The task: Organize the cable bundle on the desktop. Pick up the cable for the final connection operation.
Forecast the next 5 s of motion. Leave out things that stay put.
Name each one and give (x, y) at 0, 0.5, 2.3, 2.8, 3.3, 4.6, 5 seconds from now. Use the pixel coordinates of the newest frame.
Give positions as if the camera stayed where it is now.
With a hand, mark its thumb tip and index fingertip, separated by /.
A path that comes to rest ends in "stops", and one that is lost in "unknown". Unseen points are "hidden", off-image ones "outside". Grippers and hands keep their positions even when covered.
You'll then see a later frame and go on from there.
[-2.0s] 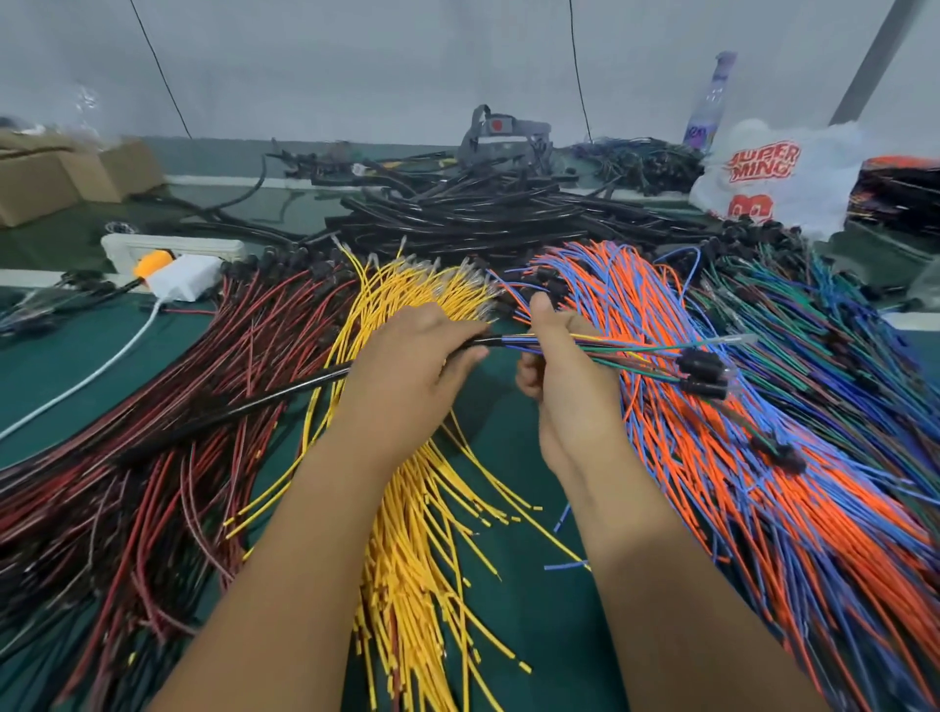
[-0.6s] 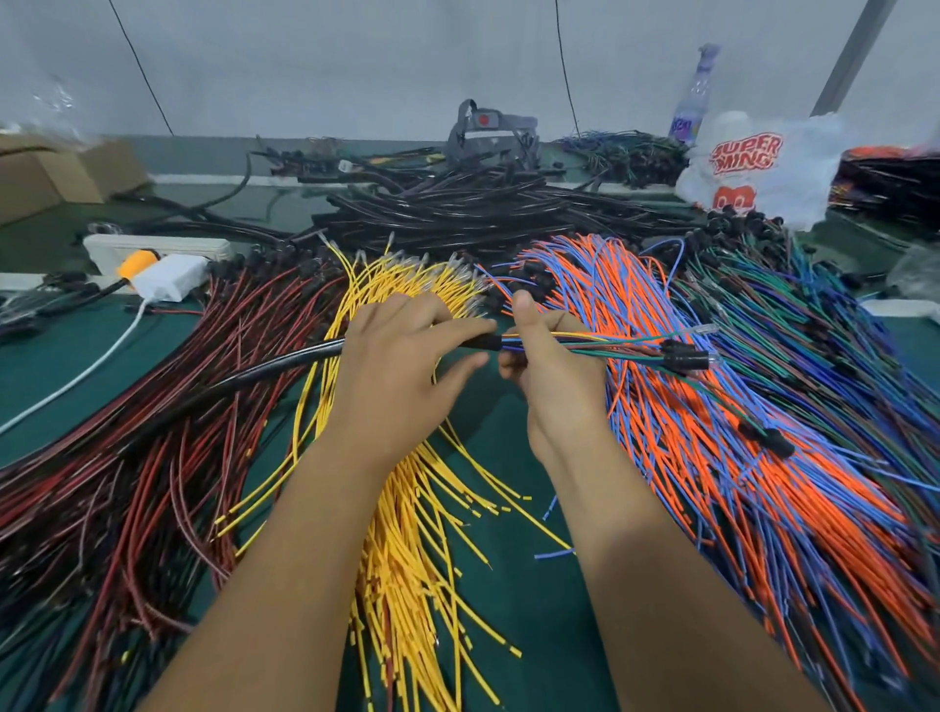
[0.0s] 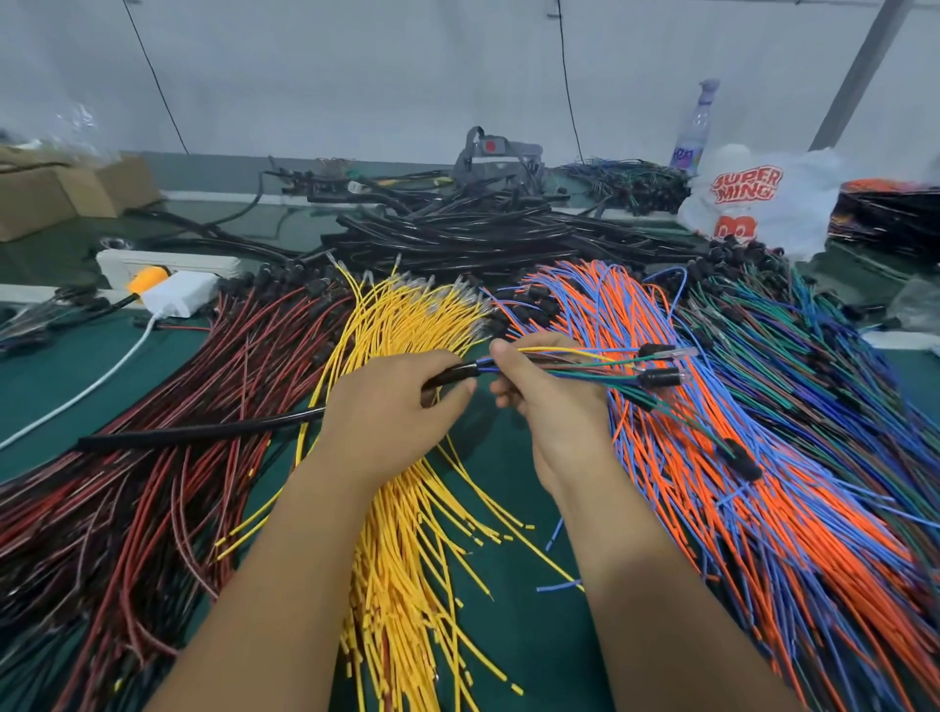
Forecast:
black-sleeved wire harness: (404, 391) (401, 383) (382, 403) (339, 388) (334, 385) (284, 402) (304, 339)
left hand: (472, 378)/(467, 378) (457, 364)/(477, 357) (467, 380)/(455, 393) (499, 391)/(465, 380) (474, 362)/(455, 364) (429, 347)/(427, 374) (395, 308)/(374, 322)
right hand: (494, 346)/(509, 350) (475, 360)/(485, 346) (576, 302)/(557, 312) (538, 321)/(510, 350) (512, 331)/(495, 341) (463, 362)/(452, 347) (536, 268)/(520, 257)

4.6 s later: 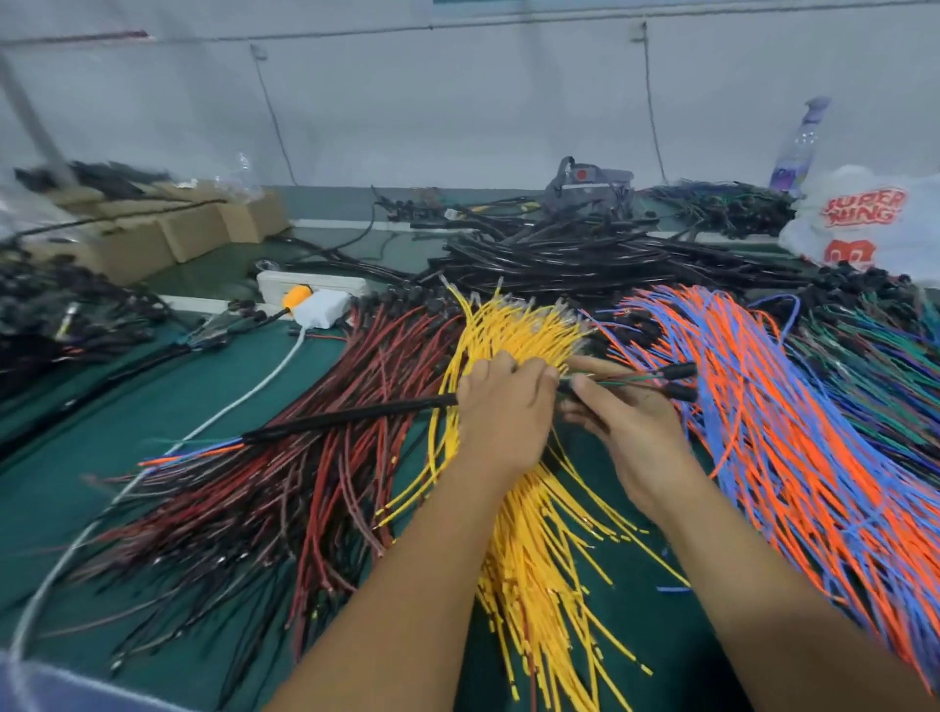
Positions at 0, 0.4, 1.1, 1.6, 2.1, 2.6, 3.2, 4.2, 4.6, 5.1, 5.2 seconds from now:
black-sleeved wire harness: (426, 404) (446, 350) outside (299, 321) stops
red and black wire with connector: hidden hidden hidden hidden (347, 425) (398, 411) (505, 409) (633, 494) (638, 521) (632, 512) (630, 511)
left hand: (544, 363)/(540, 388) (522, 329)/(499, 340) (108, 226)/(90, 220) (359, 345)/(361, 341) (368, 345)/(373, 353) (436, 300)/(446, 306) (562, 390)/(564, 412) (544, 388)/(525, 362) (513, 374)/(490, 352) (481, 356)/(475, 364) (494, 343)/(488, 347)
right hand: (576, 378)/(567, 364) (652, 297)/(640, 286) (347, 352)/(320, 365) (511, 386)/(490, 390) (526, 404)/(504, 405) (544, 387)/(519, 384) (637, 369)/(628, 363) (612, 376)/(596, 378) (582, 379)/(571, 381) (583, 380)/(570, 387) (593, 380)/(578, 384)

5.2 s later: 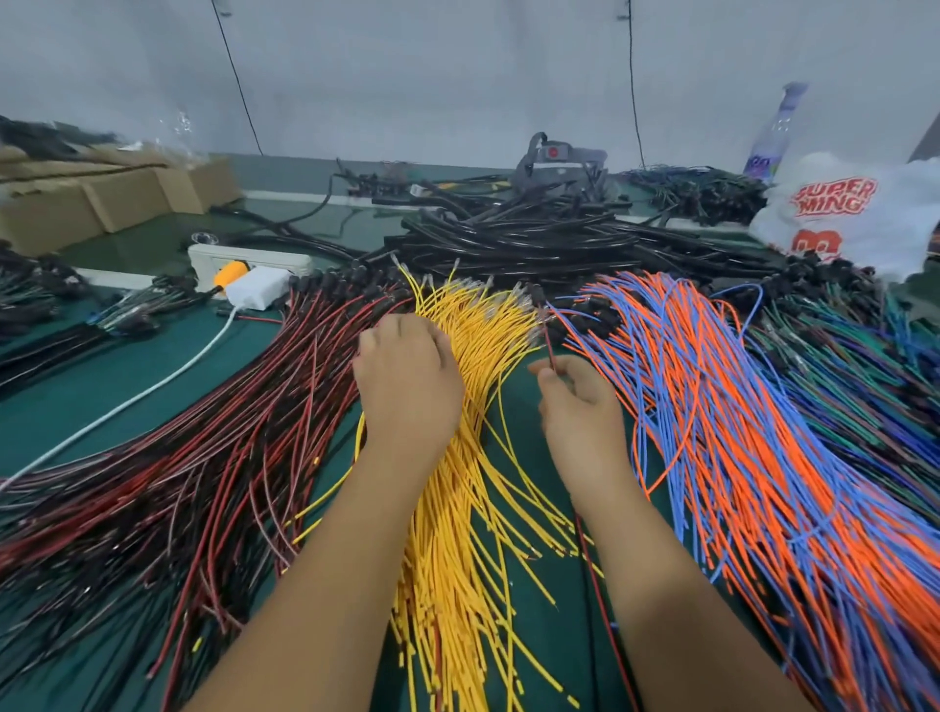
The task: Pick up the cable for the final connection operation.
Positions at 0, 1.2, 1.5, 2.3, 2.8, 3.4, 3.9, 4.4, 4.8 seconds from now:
red and black wire with connector: (576, 514) (554, 487) (554, 492) (519, 456) (496, 471) (496, 472) (503, 479) (510, 485) (497, 495)
yellow wire with clear terminal: (419, 433) (534, 436) (529, 442) (498, 432) (483, 455) (480, 456) (483, 467) (498, 462) (491, 477)
orange and blue wire with connector: hidden hidden hidden hidden (663, 446) (641, 434) (609, 456) (570, 438) (527, 449)
left hand: (436, 329)/(432, 334) (512, 339)/(522, 339) (487, 328)/(505, 330) (452, 314)/(469, 316) (464, 331)/(484, 336) (470, 330)/(488, 345) (470, 332)/(493, 341) (464, 322)/(493, 319) (496, 335)/(513, 353)
right hand: (544, 371)/(526, 376) (523, 357)/(493, 353) (524, 354)/(490, 349) (533, 360)/(531, 334) (582, 395)/(583, 395) (546, 390)/(551, 351) (549, 386)/(556, 387) (500, 403)/(508, 411) (517, 363)/(519, 386)

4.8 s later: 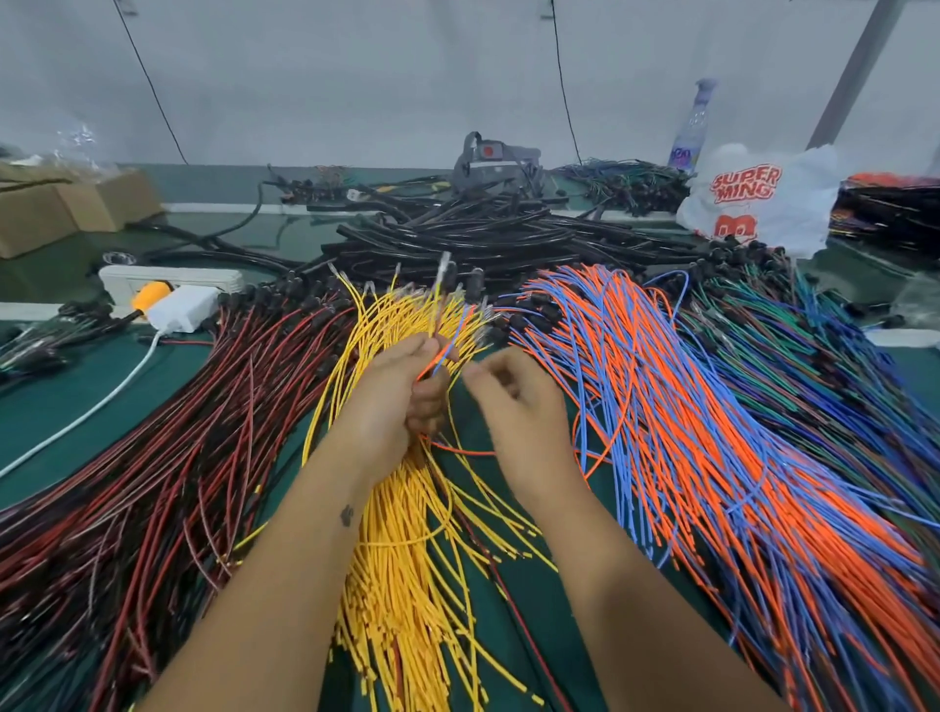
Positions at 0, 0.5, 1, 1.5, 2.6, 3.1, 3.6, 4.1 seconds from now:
red and black wire with connector: (452, 502) (456, 511) (451, 491) (355, 447) (402, 391) (376, 484) (444, 466) (611, 517)
yellow wire with clear terminal: (445, 484) (447, 496) (447, 477) (348, 436) (397, 388) (361, 492) (427, 464) (602, 541)
orange and blue wire with connector: (477, 452) (474, 466) (468, 439) (384, 386) (409, 393) (377, 501) (447, 469) (643, 543)
left hand: (439, 340)/(456, 357) (478, 369)/(501, 396) (431, 340)/(431, 364) (258, 305)/(290, 327) (280, 300)/(295, 315) (369, 347)/(366, 373) (444, 288)/(461, 303) (569, 370)/(592, 393)
right hand: (461, 367)/(465, 390) (507, 334)/(495, 351) (470, 357)/(451, 356) (482, 356)/(490, 371) (430, 402)/(401, 380) (391, 458)/(379, 490) (461, 340)/(463, 352) (771, 388)/(759, 371)

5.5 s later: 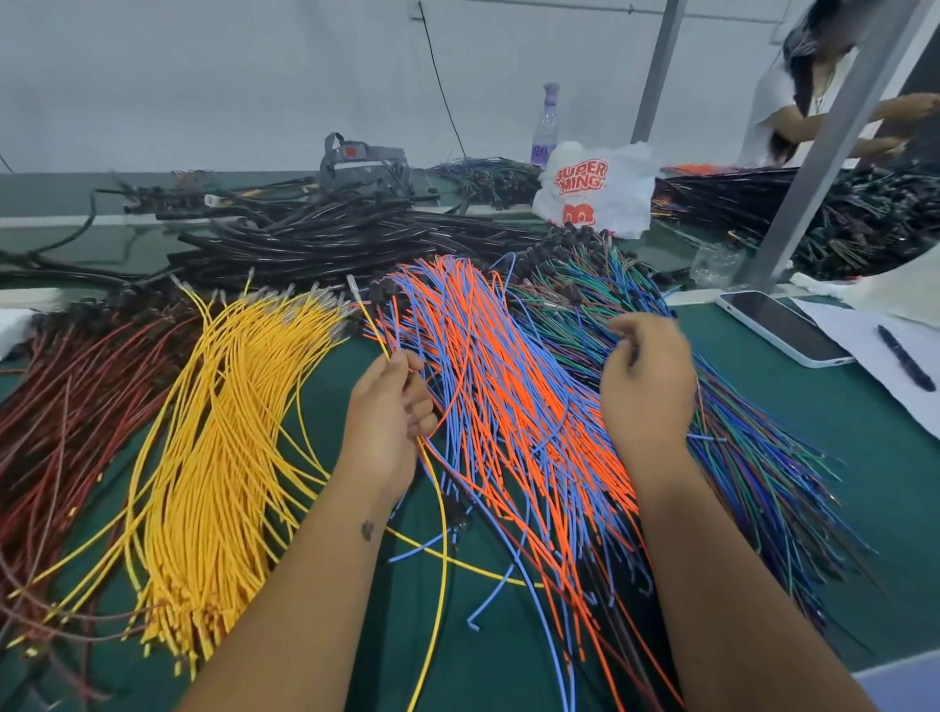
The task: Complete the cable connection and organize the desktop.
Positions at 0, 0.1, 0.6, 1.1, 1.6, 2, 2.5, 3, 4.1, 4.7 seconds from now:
green and blue wires with connectors: (668, 404) (669, 405) (671, 404) (681, 389) (802, 287) (713, 397) (720, 379) (687, 398) (737, 360) (735, 380)
right hand: (628, 342)/(618, 316) (591, 353)/(607, 315) (591, 363)/(607, 361) (617, 327)/(622, 330) (847, 183)/(850, 170) (638, 337)/(654, 359) (664, 285)/(652, 306) (620, 316)/(616, 342) (717, 304)/(717, 325) (678, 304)/(695, 330)

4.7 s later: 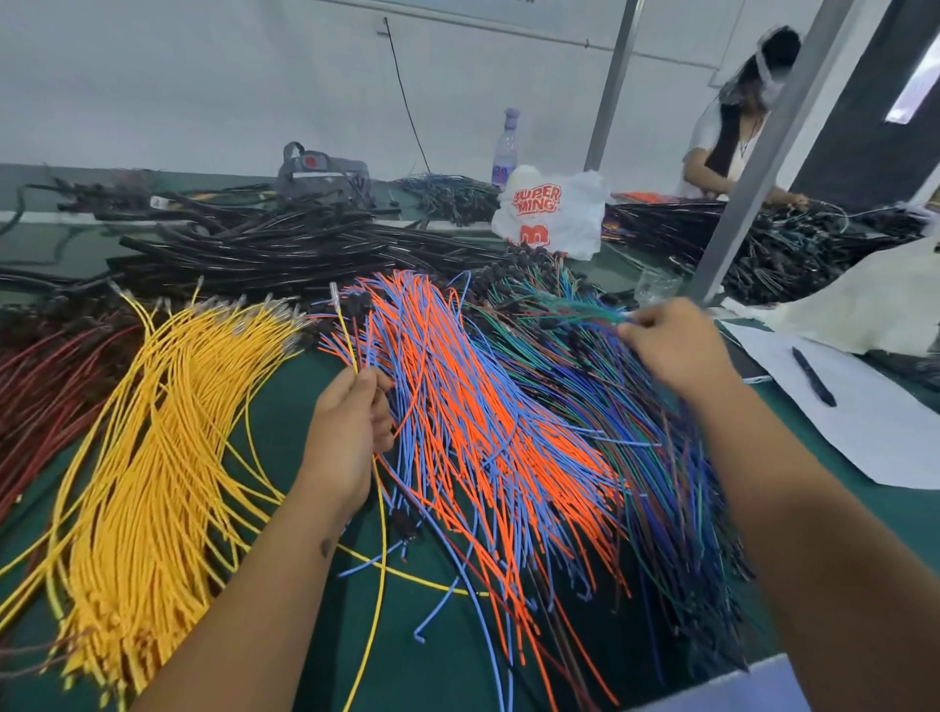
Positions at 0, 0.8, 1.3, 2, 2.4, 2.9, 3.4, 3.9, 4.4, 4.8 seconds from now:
red and black wire with connector: (408, 496) (408, 488) (408, 493) (409, 496) (400, 517) (208, 515) (274, 502) (269, 513) (240, 506) (256, 517)
yellow wire with clear terminal: (382, 506) (381, 503) (378, 490) (378, 503) (361, 528) (195, 480) (249, 500) (243, 511) (232, 508) (233, 514)
orange and blue wire with connector: (419, 506) (415, 499) (413, 500) (415, 506) (409, 529) (172, 465) (265, 489) (267, 503) (242, 513) (243, 520)
green and blue wires with connectors: (668, 396) (639, 393) (685, 330) (639, 414) (767, 287) (344, 370) (315, 456) (278, 482) (259, 495) (263, 487)
left hand: (365, 370)/(387, 390) (362, 370)/(386, 389) (364, 369)/(386, 387) (358, 372)/(381, 390) (365, 380)/(379, 390) (135, 225)/(114, 228) (221, 365)/(235, 373) (233, 362)/(274, 361) (219, 352)/(230, 363) (281, 377)/(302, 396)
right hand: (619, 325)/(634, 350) (605, 302)/(599, 326) (686, 208)/(655, 211) (580, 343)/(586, 368) (698, 164)/(686, 185) (318, 230)/(289, 246) (298, 364)/(269, 382) (240, 382)/(254, 324) (247, 357)/(258, 343) (262, 349)/(280, 389)

